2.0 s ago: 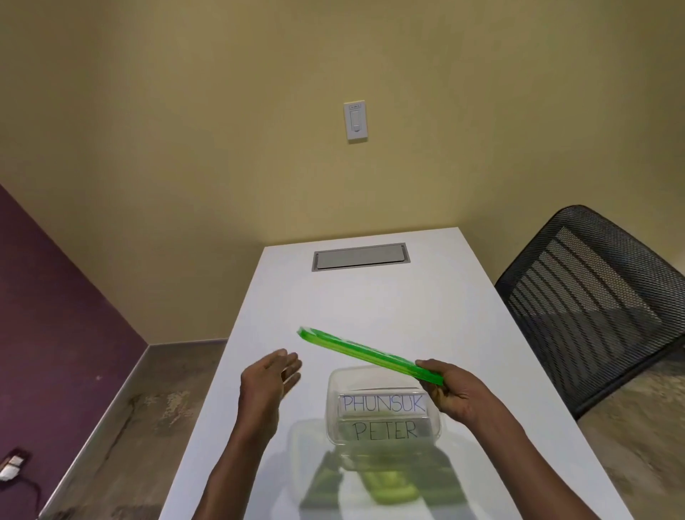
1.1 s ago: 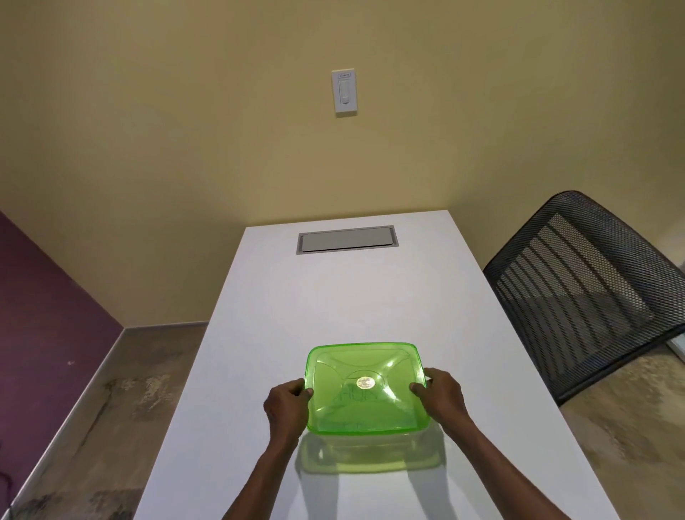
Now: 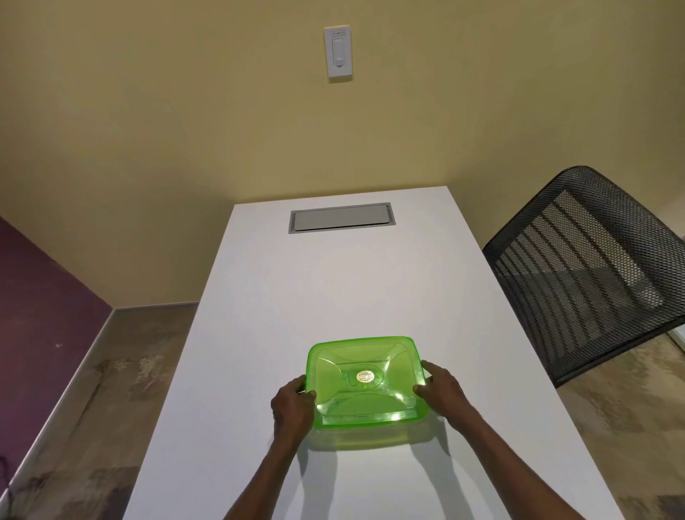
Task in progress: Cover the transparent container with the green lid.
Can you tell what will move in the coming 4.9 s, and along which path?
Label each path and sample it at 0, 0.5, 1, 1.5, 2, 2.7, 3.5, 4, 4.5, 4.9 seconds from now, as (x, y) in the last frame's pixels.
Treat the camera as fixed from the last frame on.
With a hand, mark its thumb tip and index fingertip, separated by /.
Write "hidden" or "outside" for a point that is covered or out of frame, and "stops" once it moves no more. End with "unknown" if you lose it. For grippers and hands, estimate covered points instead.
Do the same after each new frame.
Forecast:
left hand: (313, 395)/(315, 386) (317, 420)/(312, 417) (315, 413)/(319, 423) (316, 413)/(312, 418) (399, 407)/(385, 358) (395, 411)/(391, 372) (384, 408)/(345, 359) (383, 405)/(346, 359) (382, 405)/(347, 359) (347, 391)/(328, 361)
right hand: (416, 392)/(419, 367) (421, 410)/(432, 415) (419, 406)/(431, 409) (412, 354)/(426, 367) (399, 331)/(413, 343) (402, 338)/(418, 341) (307, 346)/(330, 347) (307, 349)/(323, 342) (309, 348)/(322, 350) (341, 363)/(344, 355)

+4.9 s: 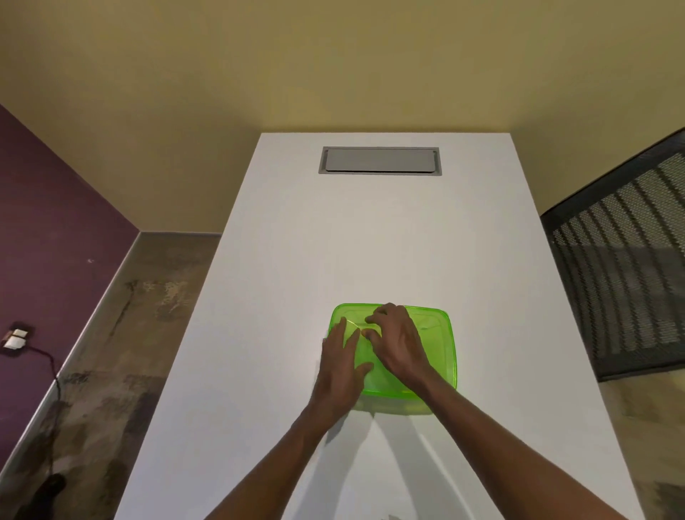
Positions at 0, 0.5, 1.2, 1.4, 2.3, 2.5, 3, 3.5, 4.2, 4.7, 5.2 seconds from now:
left hand: (370, 359)/(352, 325) (333, 375)/(333, 372) (332, 377)/(331, 370) (335, 376)/(318, 354) (433, 384)/(428, 361) (435, 387)/(429, 365) (433, 351)/(426, 302) (429, 356)/(427, 312) (413, 336)/(399, 301) (382, 346)/(363, 312) (377, 338)/(360, 306)
right hand: (366, 329)/(370, 320) (355, 403)/(341, 385) (358, 403)/(344, 376) (388, 400)/(379, 378) (443, 378)/(455, 387) (444, 388)/(458, 387) (442, 309)/(464, 323) (437, 310)/(454, 314) (434, 315)/(445, 300) (406, 350)/(422, 320) (397, 339)/(416, 309)

